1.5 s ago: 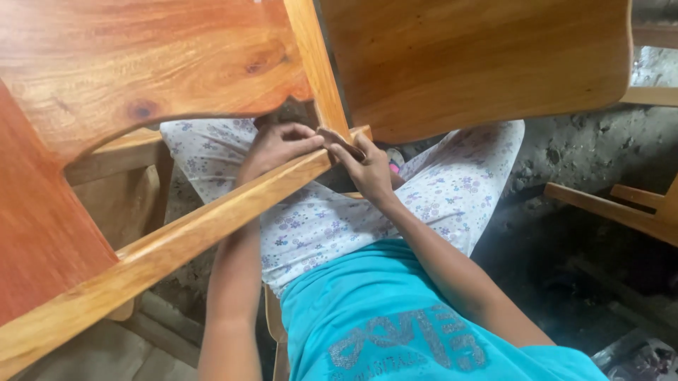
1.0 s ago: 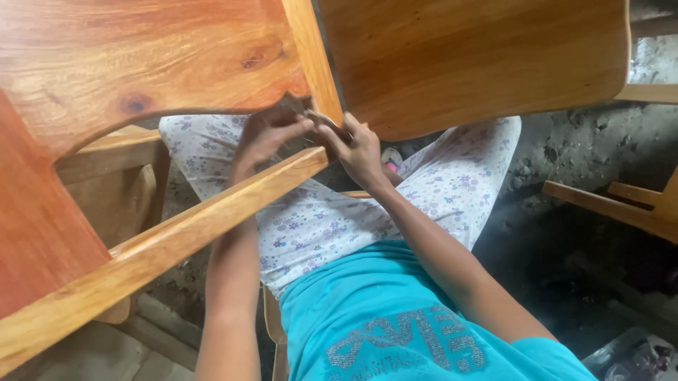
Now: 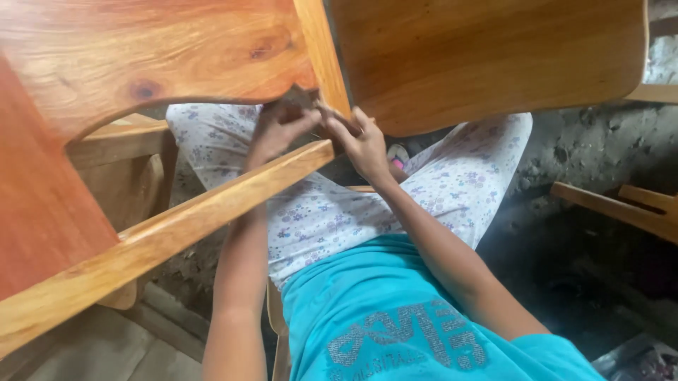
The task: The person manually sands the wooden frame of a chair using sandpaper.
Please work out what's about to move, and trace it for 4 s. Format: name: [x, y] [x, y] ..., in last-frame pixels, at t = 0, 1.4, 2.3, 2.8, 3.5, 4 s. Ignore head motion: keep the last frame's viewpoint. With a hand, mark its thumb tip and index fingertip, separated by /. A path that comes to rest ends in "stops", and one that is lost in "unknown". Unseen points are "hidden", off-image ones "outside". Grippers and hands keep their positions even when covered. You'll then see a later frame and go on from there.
folded brown sandpaper: [335, 116] [373, 116] [342, 147] [298, 149] [286, 162] [134, 247]
varnished wooden chair with carved backrest: [316, 32] [316, 32] [316, 32] [326, 31] [316, 46] [297, 52]
left hand: [318, 114]/[315, 112] [268, 124]/[298, 121] [261, 118]/[300, 112] [167, 223]/[195, 175] [71, 271]/[82, 223] outside
right hand: [329, 124]/[349, 133] [377, 128]/[368, 115] [341, 154]/[338, 148] [311, 164]/[292, 145] [304, 174]/[283, 156] [181, 254]/[132, 240]

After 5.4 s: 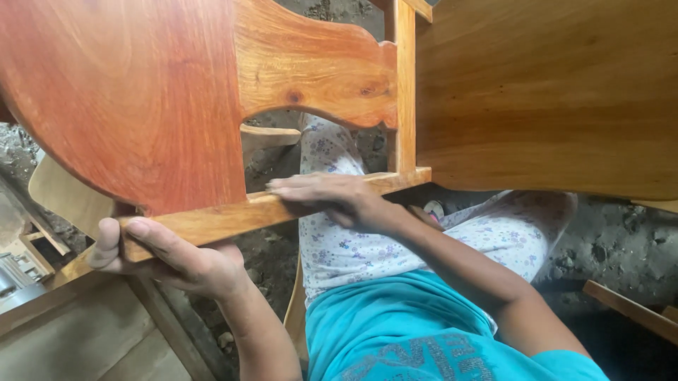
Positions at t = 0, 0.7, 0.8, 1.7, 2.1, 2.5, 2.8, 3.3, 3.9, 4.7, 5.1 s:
folded brown sandpaper: [290, 199] [244, 154] [246, 187] [294, 200] [263, 208] [261, 205] [351, 187] [396, 182] [368, 187] [349, 186] [328, 185]
varnished wooden chair with carved backrest: [406, 85] [417, 87] [412, 93] [396, 112] [394, 108] [404, 101] [413, 91] [436, 87] [424, 88] [424, 88] [430, 93]
left hand: [131, 231]/[116, 234] [131, 229]/[112, 230] [128, 230]/[115, 234] [95, 276]/[119, 234] [109, 245]/[139, 224] [102, 247]/[146, 223] [102, 245]/[137, 234] [126, 231]/[125, 187] [172, 195]/[170, 171] [113, 245]/[122, 203] [110, 267]/[116, 233]
right hand: [312, 196]/[280, 194] [263, 176]/[243, 139] [270, 212]/[244, 179] [314, 206]/[287, 191] [289, 215]/[266, 198] [275, 224]/[258, 200] [358, 196]/[346, 180] [401, 182]/[391, 167] [378, 183]/[359, 174] [353, 198]/[347, 178] [342, 197]/[325, 177]

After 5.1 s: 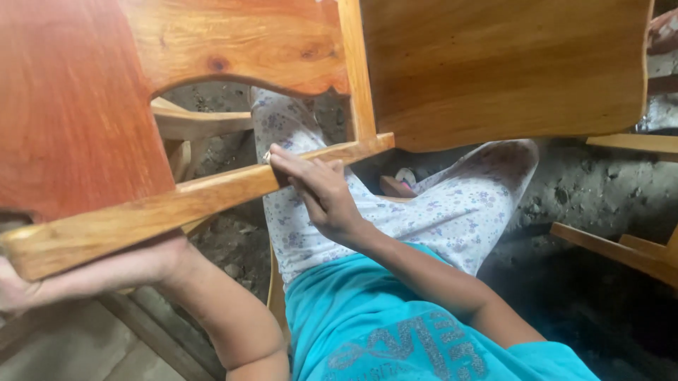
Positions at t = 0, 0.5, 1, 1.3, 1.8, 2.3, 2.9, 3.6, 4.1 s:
folded brown sandpaper: [276, 168] [379, 142] [365, 134] [352, 120] [355, 123] [353, 122] [365, 143] [331, 123] [327, 103]
left hand: [2, 299]/[8, 257] [168, 251]/[209, 181] [174, 246]/[214, 180] [175, 246]/[214, 181] [180, 248]/[215, 183] [181, 249]/[216, 182] [195, 233]/[237, 173] [326, 124]/[319, 110] [319, 104]/[307, 93]
right hand: [294, 179]/[272, 160] [392, 152]/[379, 138] [377, 141]/[365, 122] [351, 134]/[344, 112] [351, 140]/[347, 119] [352, 140]/[344, 118] [364, 163]/[352, 143] [342, 126]/[337, 117] [316, 110]/[338, 96]

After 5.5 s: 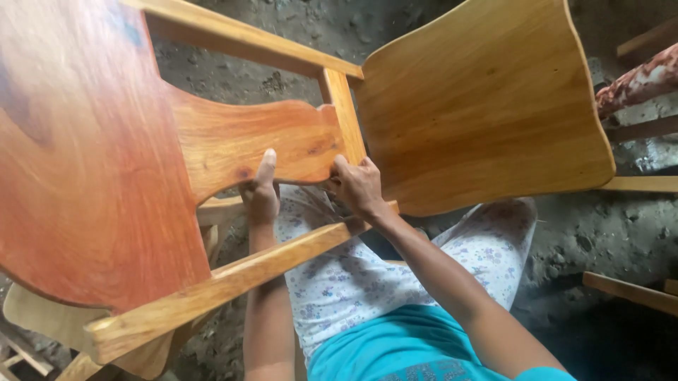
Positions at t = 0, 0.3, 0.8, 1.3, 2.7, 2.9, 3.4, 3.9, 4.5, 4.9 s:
folded brown sandpaper: [332, 181] [334, 178] [333, 179] [334, 179] [378, 172] [349, 190] [348, 179] [347, 185] [346, 180] [348, 177]
left hand: [272, 154]/[262, 149] [277, 154]/[269, 142] [270, 151]/[262, 148] [283, 156]/[281, 144] [282, 153]/[279, 149] [278, 150]/[273, 149] [279, 164]/[271, 156] [279, 156]/[267, 151] [273, 154]/[263, 149] [275, 157]/[272, 153]
right hand: [327, 178]/[336, 175] [326, 180]/[341, 176] [329, 183]/[338, 173] [324, 185]/[337, 173] [370, 172]/[381, 163] [341, 193]/[355, 183] [338, 183]/[356, 173] [338, 180]/[352, 170] [339, 185]/[356, 168] [335, 181]/[351, 156]

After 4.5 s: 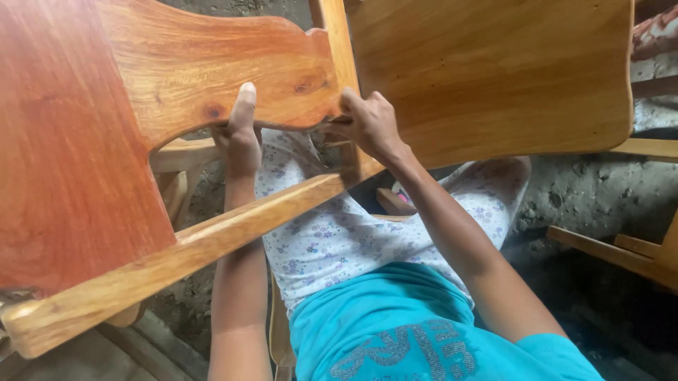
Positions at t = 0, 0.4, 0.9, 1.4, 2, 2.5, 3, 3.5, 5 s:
folded brown sandpaper: [335, 125] [338, 121] [351, 134] [339, 122] [333, 123] [334, 125] [336, 134] [319, 134] [335, 129]
left hand: [249, 88]/[236, 80] [252, 91]/[247, 86] [316, 131]/[328, 136] [326, 126]/[313, 117] [324, 126]/[317, 129] [337, 120]/[328, 120] [332, 123]/[325, 127] [315, 124]/[313, 129] [322, 129]/[318, 129]
right hand: [327, 130]/[348, 110] [323, 125]/[343, 96] [364, 133]/[357, 122] [337, 124]/[345, 112] [334, 126]/[340, 120] [343, 115]/[352, 112] [341, 130]/[350, 130] [327, 128]/[332, 127] [353, 114]/[353, 112]

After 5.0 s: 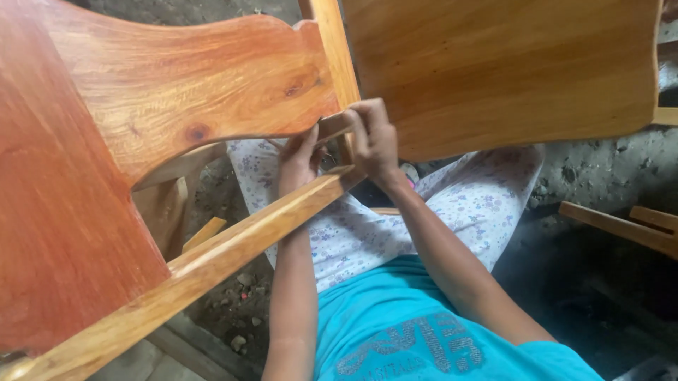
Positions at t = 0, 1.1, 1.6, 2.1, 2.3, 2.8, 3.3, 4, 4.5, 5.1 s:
folded brown sandpaper: [334, 126] [335, 129] [346, 128] [336, 130] [331, 126] [323, 125] [349, 127] [369, 106] [343, 124] [331, 123]
varnished wooden chair with carved backrest: [339, 62] [339, 62] [339, 62] [339, 62] [339, 62] [339, 62] [339, 62] [339, 62] [339, 62] [346, 106]
left hand: [320, 126]/[316, 125] [329, 122]/[329, 127] [337, 125]/[334, 130] [323, 128]/[318, 126] [321, 119]/[310, 116] [310, 125]/[307, 122] [332, 140]/[333, 137] [257, 168]/[257, 161] [201, 187]/[206, 180] [50, 341]/outside
right hand: [352, 111]/[352, 108] [345, 117]/[353, 118] [363, 107]/[369, 109] [347, 111]/[352, 106] [337, 102]/[343, 95] [332, 115]/[337, 109] [363, 101]/[367, 90] [372, 115]/[367, 102] [335, 128]/[356, 113] [316, 115]/[328, 89]

